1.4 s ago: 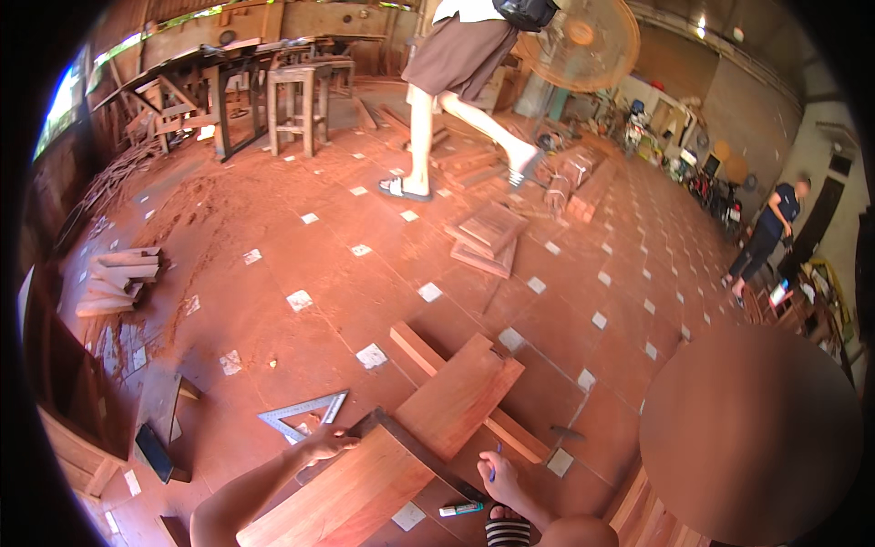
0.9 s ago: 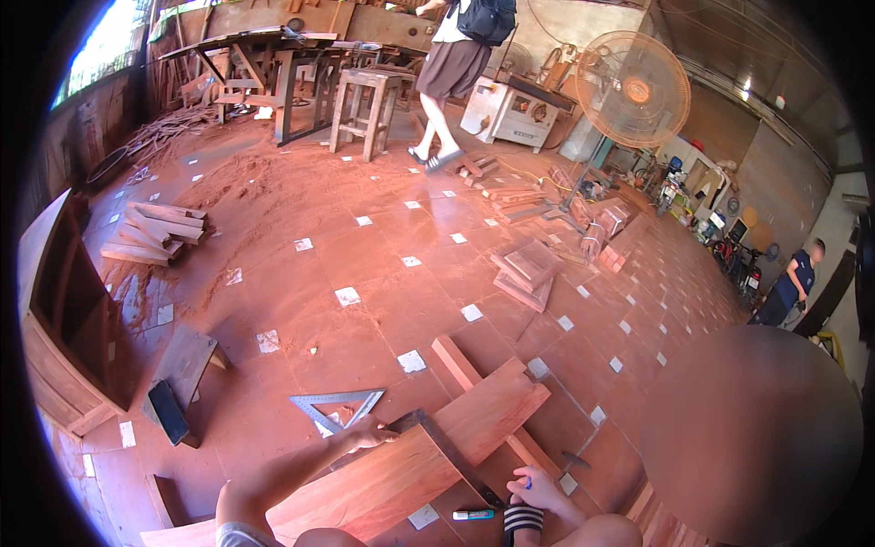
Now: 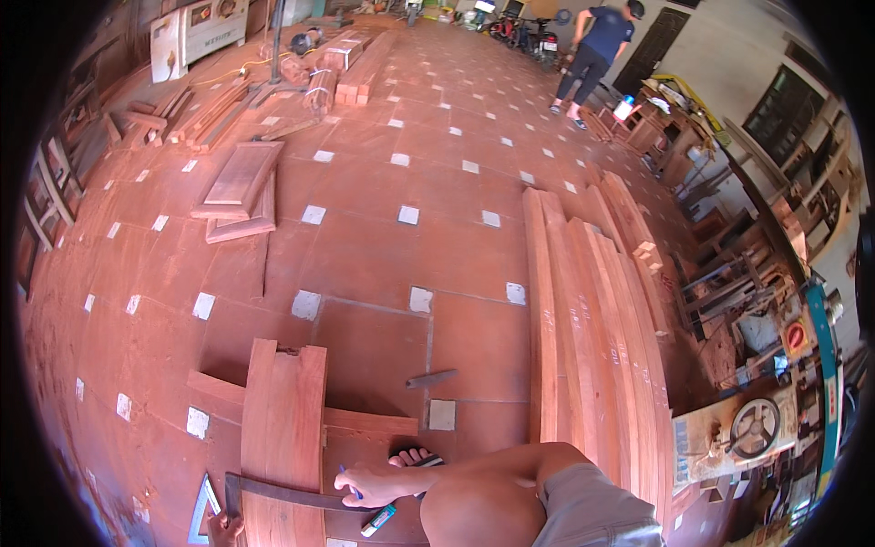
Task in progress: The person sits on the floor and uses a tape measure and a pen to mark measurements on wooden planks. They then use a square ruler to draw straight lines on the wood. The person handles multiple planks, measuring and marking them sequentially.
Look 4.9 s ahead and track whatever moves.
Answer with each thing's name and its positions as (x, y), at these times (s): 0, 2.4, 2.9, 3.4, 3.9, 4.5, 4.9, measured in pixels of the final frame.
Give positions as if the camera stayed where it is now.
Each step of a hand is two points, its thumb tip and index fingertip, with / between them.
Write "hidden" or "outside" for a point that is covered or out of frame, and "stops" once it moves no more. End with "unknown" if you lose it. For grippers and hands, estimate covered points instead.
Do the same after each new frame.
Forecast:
dark metal L-shaped try square: (290, 495) (294, 405) (291, 401) (292, 398) (292, 400) (291, 400) (293, 392)
blue ballpoint pen: (350, 483) (359, 339) (291, 332) (270, 351) (280, 354) (322, 360) (336, 327)
left hand: (241, 516)/(238, 505) (243, 426)/(241, 423) (243, 426)/(240, 420) (245, 422)/(241, 419) (245, 426)/(239, 420) (242, 424)/(238, 419) (243, 414)/(239, 411)
right hand: (343, 500)/(338, 485) (341, 335)/(335, 334) (278, 333)/(280, 339) (258, 353)/(261, 356) (272, 354)/(275, 357) (312, 363)/(313, 362) (320, 332)/(324, 334)

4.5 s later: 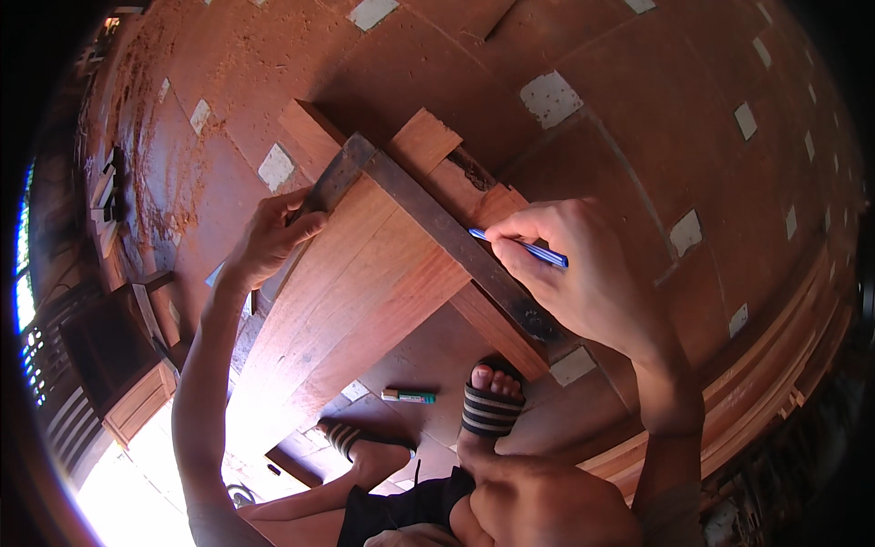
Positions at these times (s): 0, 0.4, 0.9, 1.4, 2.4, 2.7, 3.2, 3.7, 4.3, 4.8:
dark metal L-shaped try square: (427, 212) (438, 205) (438, 206) (439, 203) (442, 198) (443, 199) (439, 197) (451, 187) stops
blue ballpoint pen: (520, 248) (595, 225) (619, 225) (614, 222) (449, 126) (453, 136) (544, 222) (612, 203) (610, 197) (486, 105)
left hand: (326, 219)/(331, 194) (335, 207)/(338, 186) (335, 202)/(340, 186) (337, 201)/(341, 185) (344, 203)/(346, 176) (341, 204)/(345, 184) (339, 202)/(343, 176) (348, 187)/(353, 168) stops
right hand: (499, 242)/(503, 232) (560, 211)/(562, 211) (594, 209)/(593, 212) (587, 206)/(586, 210) (429, 123)/(431, 125) (430, 136)/(436, 130) (516, 210)/(525, 205) (582, 188)/(582, 198) (580, 180)/(578, 190) (458, 101)/(460, 112)

